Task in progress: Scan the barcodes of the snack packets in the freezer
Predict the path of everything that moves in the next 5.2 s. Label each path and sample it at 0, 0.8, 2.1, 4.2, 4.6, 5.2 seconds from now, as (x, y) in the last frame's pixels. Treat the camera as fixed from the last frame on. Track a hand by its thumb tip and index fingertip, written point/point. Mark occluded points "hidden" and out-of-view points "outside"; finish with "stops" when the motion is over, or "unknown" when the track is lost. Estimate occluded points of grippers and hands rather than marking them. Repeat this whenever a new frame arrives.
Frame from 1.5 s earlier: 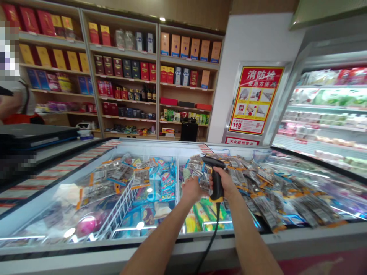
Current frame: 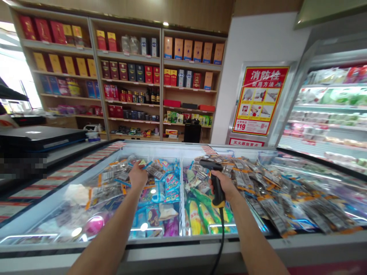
black and yellow barcode scanner: (216, 182) (221, 178) (210, 184) (179, 173) (157, 173) (149, 177)
blue-edged clear snack packet: (199, 170) (202, 167) (187, 171) hidden hidden hidden
left hand: (145, 170)/(143, 161) (207, 177)/(208, 169) (182, 174)/(176, 158) (158, 169)/(162, 168) (159, 165)/(162, 172) (151, 167)/(157, 173)
right hand: (212, 171)/(210, 176) (218, 167)/(217, 172) (206, 173)/(204, 179) (175, 164)/(174, 168) unknown

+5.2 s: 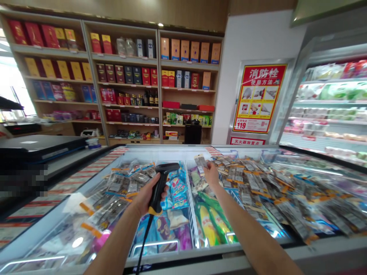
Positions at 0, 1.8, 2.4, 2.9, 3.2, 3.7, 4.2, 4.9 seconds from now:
black and yellow barcode scanner: (160, 186) (126, 200) (145, 198) (147, 200) (150, 201) (163, 202) (168, 201) (177, 207)
orange-edged clear snack packet: (201, 164) (191, 173) hidden hidden hidden hidden hidden hidden
orange-edged clear snack packet: hidden hidden hidden (250, 179) (224, 171) (201, 177) (203, 177) (207, 176)
left hand: (161, 174)/(168, 181) (128, 189)/(133, 198) (148, 189)/(154, 190) (148, 192)/(155, 195) (152, 191)/(157, 193) (167, 191)/(169, 203) (171, 190)/(175, 199) (179, 194)/(184, 201)
right hand: (204, 167)/(204, 165) (194, 176)/(193, 171) (231, 170)/(234, 164) (252, 176)/(254, 172) (227, 167)/(228, 165) (205, 175)/(206, 172) (206, 176)/(207, 174) (210, 175)/(212, 174)

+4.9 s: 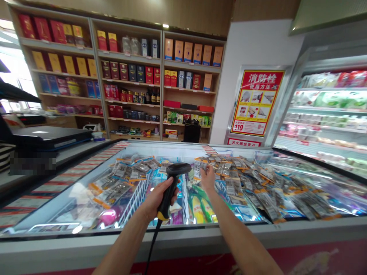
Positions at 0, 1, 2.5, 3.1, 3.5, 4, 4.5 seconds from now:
black and yellow barcode scanner: (171, 188) (122, 189) (153, 186) (159, 194) (159, 192) (156, 192) (156, 191)
orange-edged clear snack packet: (200, 169) (174, 173) hidden hidden hidden hidden hidden
orange-edged clear snack packet: hidden hidden (218, 166) (199, 164) (197, 164) (194, 164) (194, 165)
left hand: (173, 178)/(177, 184) (126, 178)/(128, 187) (158, 177)/(159, 185) (166, 186)/(164, 196) (165, 187)/(164, 196) (160, 180)/(162, 191) (160, 181)/(162, 191)
right hand: (202, 169)/(204, 167) (180, 166)/(183, 161) (219, 170)/(220, 166) (205, 159)/(203, 160) unknown

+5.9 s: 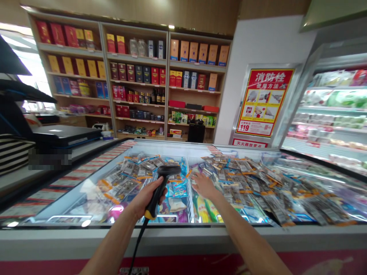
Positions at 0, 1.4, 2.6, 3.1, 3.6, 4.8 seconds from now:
black and yellow barcode scanner: (159, 189) (171, 165) (172, 172) (170, 171) (171, 171) (132, 176)
orange-edged clear snack packet: hidden (208, 157) (207, 159) (204, 161) (203, 163) (156, 170)
left hand: (164, 177)/(167, 185) (173, 158)/(177, 164) (174, 165)/(177, 172) (173, 164)/(175, 172) (173, 164)/(175, 171) (134, 169)/(140, 172)
right hand: (193, 183)/(191, 177) (207, 164)/(210, 162) (207, 166)/(210, 163) (206, 168)/(208, 164) (205, 168)/(207, 164) (163, 168)/(171, 161)

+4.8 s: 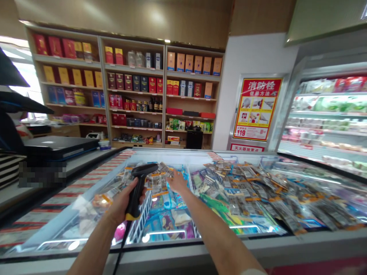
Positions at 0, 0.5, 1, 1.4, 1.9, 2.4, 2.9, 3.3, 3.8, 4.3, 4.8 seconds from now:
black and yellow barcode scanner: (138, 189) (174, 180) (175, 182) (176, 184) (179, 186) (180, 187) (164, 181) (150, 183) (162, 182) (170, 183) (182, 186)
orange-edged clear snack packet: hidden hidden (214, 171) (214, 170) (214, 169) (213, 170) (200, 175) (177, 178) (177, 176) hidden hidden
orange-edged clear snack packet: hidden hidden hidden hidden hidden hidden hidden hidden (222, 165) (218, 165) (209, 170)
left hand: (139, 181)/(145, 184) (176, 172)/(180, 177) (177, 175)/(179, 182) (178, 177)/(181, 184) (181, 178)/(184, 185) (183, 180)/(185, 186) (166, 173)/(170, 180) (153, 176)/(156, 179) (165, 174)/(167, 180) (172, 174)/(175, 181) (183, 178)/(186, 183)
right hand: (167, 178)/(174, 171) (239, 197)/(244, 193) (216, 174)/(215, 173) (217, 172)/(218, 172) (217, 172)/(217, 171) (216, 172)/(217, 172) (203, 176)/(203, 175) (183, 175)/(181, 173) (223, 166)/(227, 167) (221, 170)/(220, 171) (214, 176)/(213, 176)

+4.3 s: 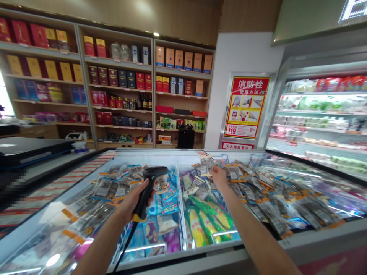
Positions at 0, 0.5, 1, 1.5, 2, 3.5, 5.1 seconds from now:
black and yellow barcode scanner: (147, 191) (162, 194) (163, 192) (137, 195) (114, 204) (145, 205) (113, 206)
orange-edged clear snack packet: (206, 166) (197, 171) (196, 173) (189, 178) (164, 182) hidden hidden
left hand: (150, 180)/(154, 189) (163, 184)/(167, 189) (165, 181)/(170, 190) (140, 184)/(145, 191) (120, 191)/(124, 198) (150, 192)/(152, 202) (121, 193)/(124, 200)
right hand: (209, 171)/(209, 172) (201, 178)/(201, 178) (200, 179)/(200, 178) (193, 182)/(192, 182) (172, 182)/(172, 184) unknown

